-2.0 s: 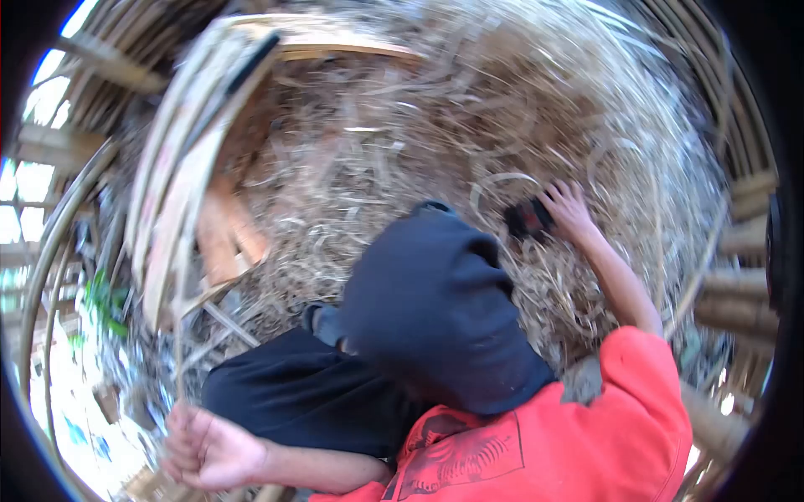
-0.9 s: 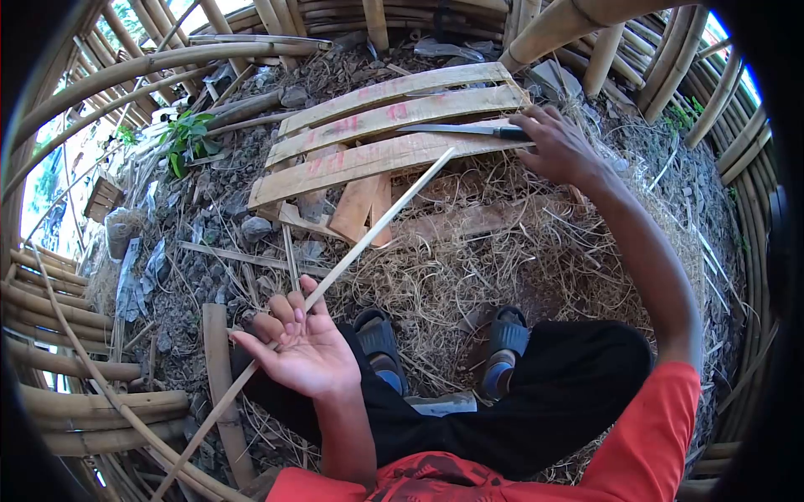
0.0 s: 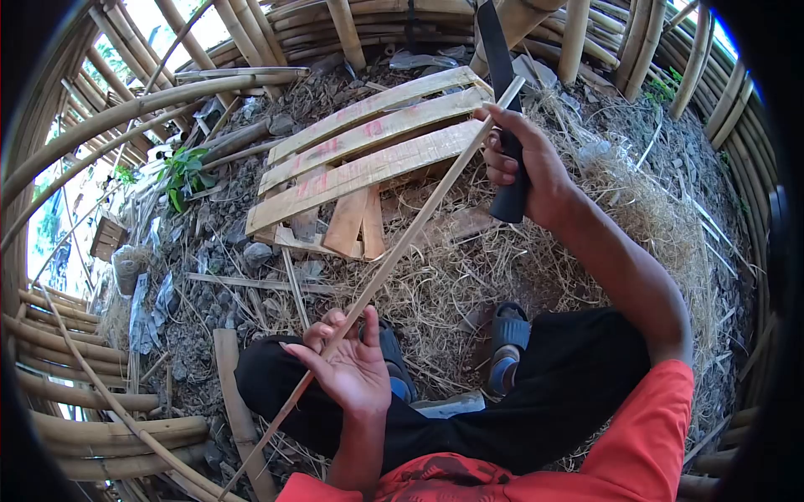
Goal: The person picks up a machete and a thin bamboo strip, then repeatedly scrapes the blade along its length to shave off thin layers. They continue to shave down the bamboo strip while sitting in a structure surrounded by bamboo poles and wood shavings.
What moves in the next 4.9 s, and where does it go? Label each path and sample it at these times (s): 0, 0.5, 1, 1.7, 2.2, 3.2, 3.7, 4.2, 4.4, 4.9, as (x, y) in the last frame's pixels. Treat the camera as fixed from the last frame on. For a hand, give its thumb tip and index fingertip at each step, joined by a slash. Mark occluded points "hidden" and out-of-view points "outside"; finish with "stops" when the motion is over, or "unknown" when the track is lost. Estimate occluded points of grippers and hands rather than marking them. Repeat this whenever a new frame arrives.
machete with black handle: (505, 107) (506, 102) (542, 122) (412, 269) (439, 200) (447, 114) (494, 57) (487, 98) (400, 228) (447, 111)
thin bamboo strip: (374, 285) (370, 290) (332, 257) (424, 203) (381, 224) (389, 230) (395, 226) (369, 220) (375, 206) (376, 222)
left hand: (289, 345)/(323, 326) (355, 404)/(324, 368) (317, 293)/(329, 319) (411, 266)/(418, 295) (371, 265)/(379, 295) (363, 305)/(369, 333) (369, 298)/(373, 328) (357, 288)/(372, 306) (359, 289)/(379, 307) (358, 294)/(370, 325)
right hand: (495, 109)/(478, 118) (508, 98)/(485, 112) (529, 126)/(516, 131) (478, 249)/(482, 231) (483, 187)/(478, 177) (495, 103)/(503, 106) (529, 76)/(542, 76) (493, 118)/(514, 130) (449, 206)/(449, 201) (491, 128)/(495, 133)

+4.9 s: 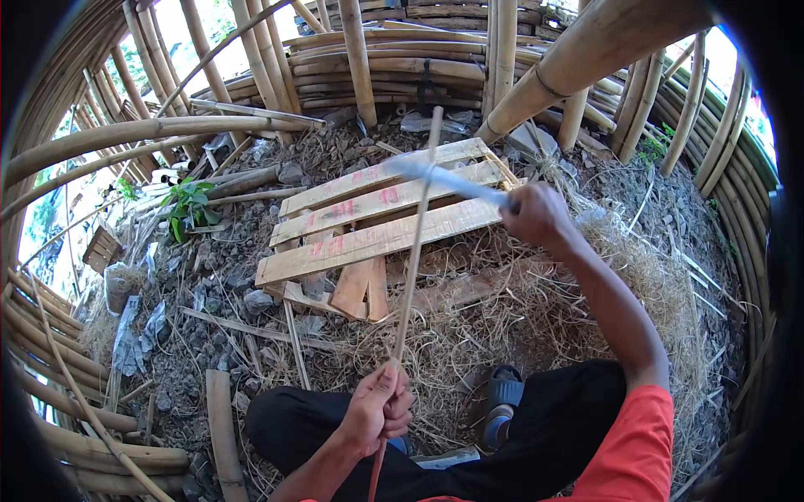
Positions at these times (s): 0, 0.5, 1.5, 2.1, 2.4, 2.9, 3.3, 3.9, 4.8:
machete with black handle: (462, 186) (493, 136) (407, 335) (468, 223) (464, 219) (514, 166) (571, 183) (427, 337) (451, 247)
thin bamboo strip: (408, 299) (442, 306) (416, 296) (423, 318) (432, 317) (444, 320) (439, 307) (440, 303) (424, 322)
left hand: (389, 364)/(398, 391) (411, 375)/(414, 402) (398, 363)/(410, 380) (410, 371)/(409, 378) (416, 379)/(413, 382) (421, 379)/(416, 387) (412, 367)/(414, 381) (416, 371)/(421, 385) (412, 375)/(410, 385)
right hand: (507, 211)/(510, 215) (529, 178)/(534, 184) (467, 317)/(472, 311) (514, 235)/(522, 241) (514, 243)/(518, 244) (552, 193)/(560, 197) (577, 201)/(587, 208) (488, 324)/(492, 311) (504, 259)/(506, 262)

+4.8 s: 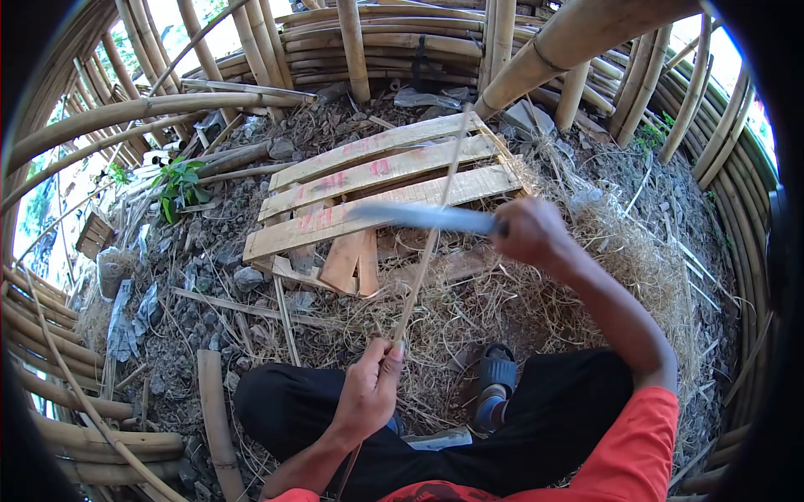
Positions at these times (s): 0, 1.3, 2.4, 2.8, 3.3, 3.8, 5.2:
machete with black handle: (442, 218) (548, 149) (444, 222) (481, 162) (505, 160) (523, 150) (458, 211)
thin bamboo strip: (413, 295) (454, 302) (403, 291) (419, 289) (444, 303) (442, 304) (417, 298)
left hand: (401, 351)/(398, 362) (421, 368)/(419, 382) (390, 343)/(391, 360) (405, 345)/(405, 362) (420, 356)/(414, 371) (418, 356)/(411, 375) (403, 351)/(402, 368)
right hand: (498, 232)/(500, 235) (560, 178)/(569, 188) (496, 231)/(498, 231) (529, 200)/(533, 206) (536, 187)/(541, 200) (550, 183)/(555, 191) (507, 244)/(512, 251)

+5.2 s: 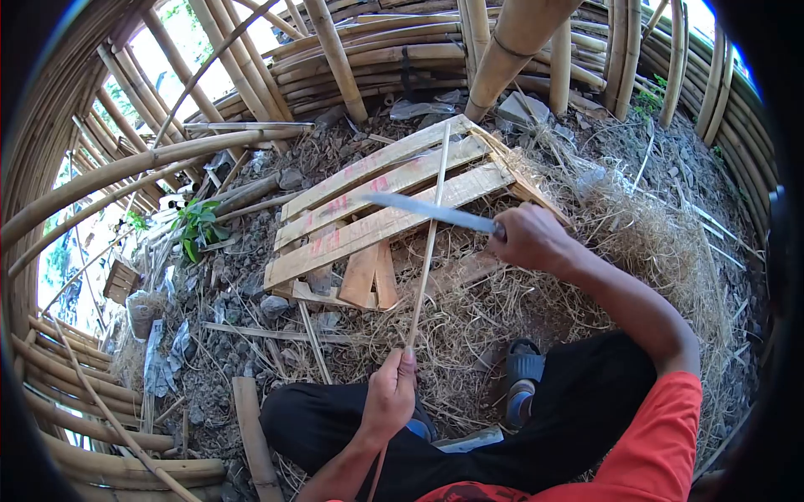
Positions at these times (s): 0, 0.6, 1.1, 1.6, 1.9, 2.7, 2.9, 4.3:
machete with black handle: (447, 216) (473, 184) (410, 330) (431, 268) (412, 325) (413, 340) (418, 322) (468, 198)
left hand: (409, 354)/(412, 371) (409, 358)/(407, 367) (412, 347)/(411, 357) (405, 348)/(406, 356) (404, 350)/(407, 347) (411, 352)/(419, 354) (401, 348)/(408, 350) (402, 350)/(415, 367)
right hand: (500, 239)/(507, 245) (521, 209)/(528, 216) (473, 306)/(477, 301) (488, 268)/(495, 266) (470, 306)/(475, 299) (470, 318)/(471, 308) (472, 303)/(474, 291) (514, 218)/(516, 219)

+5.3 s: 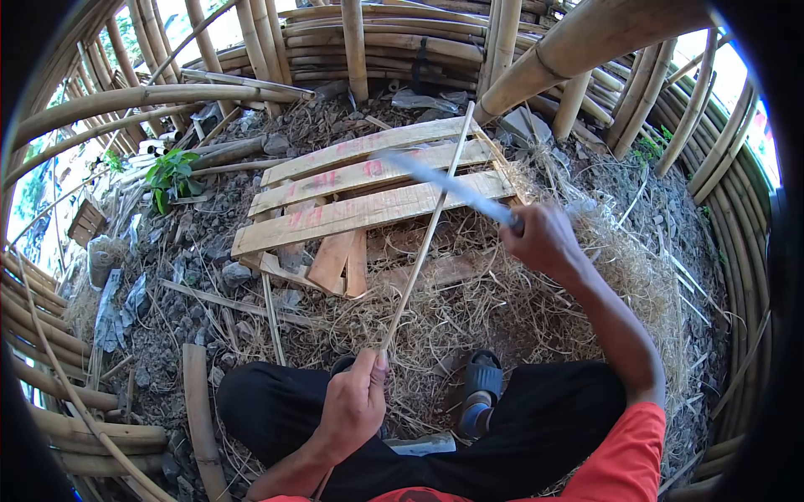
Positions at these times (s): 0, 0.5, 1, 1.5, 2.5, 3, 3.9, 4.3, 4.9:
machete with black handle: (465, 195) (475, 191) (530, 159) (509, 189) (574, 168) (469, 253) (599, 181) (451, 339) (415, 316)
thin bamboo strip: (406, 296) (424, 301) (427, 305) (448, 291) (459, 283) (468, 287) (505, 289) (445, 278) (414, 280)
left hand: (384, 361)/(382, 370) (394, 375)/(392, 382) (400, 373)/(399, 389) (405, 368)/(407, 384) (396, 393)/(393, 398) (417, 378)/(411, 395) (422, 401)/(411, 421) (402, 370)/(395, 400) (377, 359)/(377, 395)
right hand: (509, 231)/(511, 238) (518, 219)/(517, 215) (546, 183)/(552, 188) (539, 221)/(540, 224) (567, 192)/(571, 205) (521, 252)/(526, 248) (584, 197)/(586, 216) (507, 296)/(510, 290) (474, 298)/(476, 277)

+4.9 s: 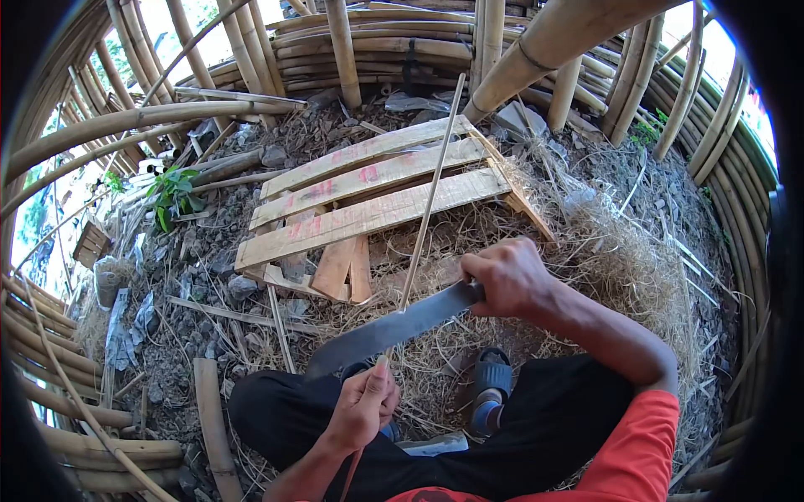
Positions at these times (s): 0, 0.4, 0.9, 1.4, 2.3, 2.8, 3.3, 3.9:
machete with black handle: (415, 319) (466, 207) (544, 149) (557, 174) (408, 305) (492, 171) (448, 258) (530, 166)
thin bamboo strip: (410, 284) (409, 295) (435, 300) (412, 291) (400, 293) (427, 302) (411, 299) (425, 305)
left hand: (377, 363)/(380, 398) (380, 368)/(381, 403) (403, 380)/(402, 412) (388, 360)/(392, 388) (389, 365)/(390, 370) (406, 373)/(406, 380) (401, 366)/(398, 373) (407, 384)/(402, 387)
right hand: (473, 297)/(473, 276) (515, 227)/(519, 228) (557, 174)/(565, 186) (558, 202)/(566, 217) (470, 292)/(472, 281) (526, 216)/(527, 223) (499, 256)/(503, 250) (537, 184)/(542, 197)

